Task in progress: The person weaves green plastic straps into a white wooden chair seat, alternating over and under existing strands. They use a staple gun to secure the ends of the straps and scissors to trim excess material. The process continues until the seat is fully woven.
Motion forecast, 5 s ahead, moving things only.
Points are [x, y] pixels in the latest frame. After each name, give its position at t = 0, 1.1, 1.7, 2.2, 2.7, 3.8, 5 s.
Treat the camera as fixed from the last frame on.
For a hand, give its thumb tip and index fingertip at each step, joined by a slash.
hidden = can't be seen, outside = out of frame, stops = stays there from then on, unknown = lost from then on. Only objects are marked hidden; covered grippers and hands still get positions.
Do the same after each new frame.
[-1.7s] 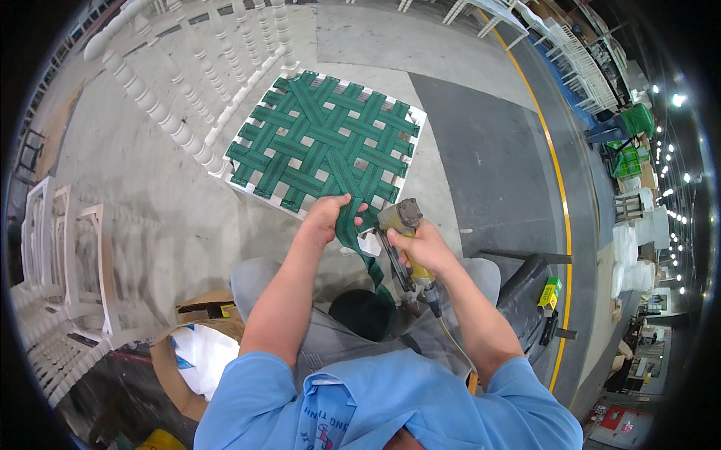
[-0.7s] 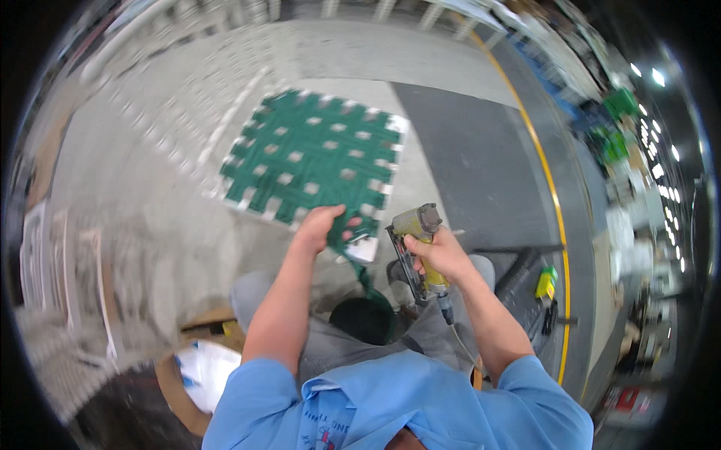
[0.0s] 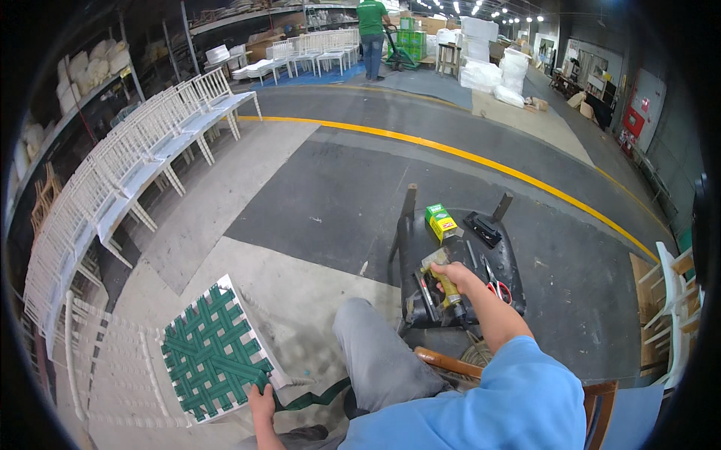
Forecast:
white wooden chair with green woven seat: [191, 358] [191, 358] [191, 358] [191, 358] [191, 358] [191, 358] [207, 385]
red and white handled scissors: [496, 286] [486, 286] [493, 281] [321, 308] [282, 343] [507, 284] hidden
long green webbing strap: [286, 405] [283, 403] [274, 391] [262, 395] [258, 391] [309, 387] [295, 411]
left hand: [269, 383]/[265, 381] [263, 382]/[262, 380] [245, 378]/[252, 373] [237, 380]/[243, 375] [240, 372]/[249, 371] [288, 372]/[296, 368] [269, 429]/[271, 425]
right hand: [428, 265]/[432, 272] [489, 296]/[498, 284] [480, 291]/[490, 270] [327, 322]/[320, 299] [292, 343]/[274, 337] [502, 290]/[513, 277] [241, 340]/[251, 337]

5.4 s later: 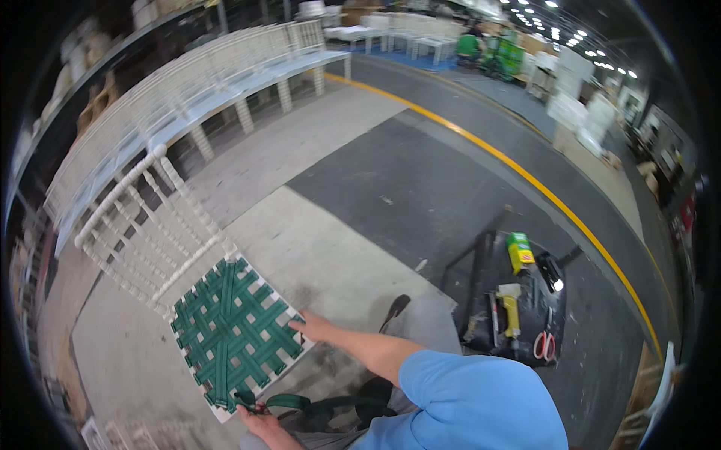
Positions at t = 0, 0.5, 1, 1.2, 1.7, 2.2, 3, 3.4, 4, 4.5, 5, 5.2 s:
white wooden chair with green woven seat: [219, 313] [243, 297] [255, 289] [241, 309] [255, 300] stops
long green webbing strap: [282, 402] [286, 404] [290, 413] [287, 420] [288, 424] [248, 389] [243, 386] [241, 398] [238, 396] [284, 395] [300, 348] [335, 349]
left hand: [231, 397]/[237, 391] [220, 390]/[234, 385] [274, 397]/[276, 390] [261, 408]/[266, 406] [277, 413]/[287, 412] [178, 343]/[178, 331] outside [162, 351]/[172, 333] [183, 368]/[200, 359] [241, 372]/[245, 373] [277, 335]/[266, 331] [278, 333]/[268, 331]
right hand: [287, 322]/[297, 312] [313, 339]/[329, 331] [337, 311]/[349, 310] [322, 328]/[337, 323] [304, 321]/[313, 308] [306, 421]/[310, 408] [305, 335]/[294, 309] [295, 423]/[279, 397] [278, 420]/[279, 415] [326, 412]/[334, 410] [323, 339]/[327, 328] [273, 340]/[277, 349]

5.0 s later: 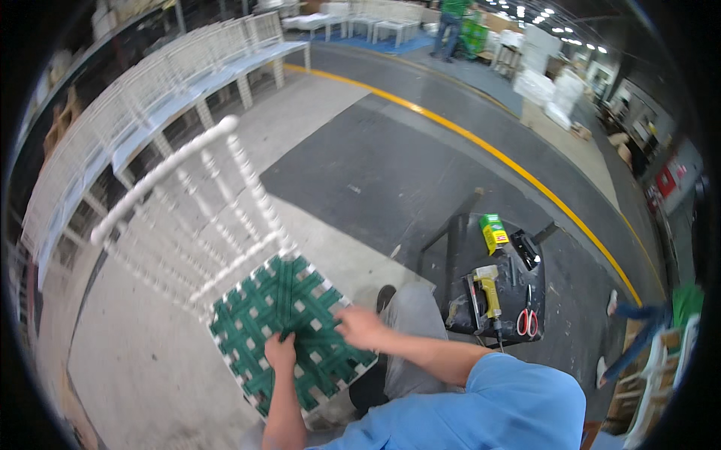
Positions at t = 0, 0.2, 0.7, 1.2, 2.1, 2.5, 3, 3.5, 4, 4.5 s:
long green webbing strap: [318, 341] [347, 335] [342, 337] [337, 341] [336, 339] [327, 339] [323, 362] [323, 359] [319, 364] [307, 361]
left hand: [294, 333]/[282, 331] [295, 331]/[284, 331] [285, 336]/[276, 332] [268, 331]/[272, 339] [269, 325]/[274, 333] [266, 322]/[262, 322] [250, 333]/[259, 332] [258, 344]/[251, 336] [239, 347]/[245, 342] [240, 351]/[249, 347]
right hand: [338, 330]/[338, 320] [295, 339]/[298, 346] [285, 329]/[287, 350] [282, 310]/[275, 334] [278, 312]/[273, 335] [273, 330]/[274, 346] [269, 355]/[256, 344] [256, 344]/[253, 339] [249, 344]/[237, 326] [247, 349]/[244, 346]

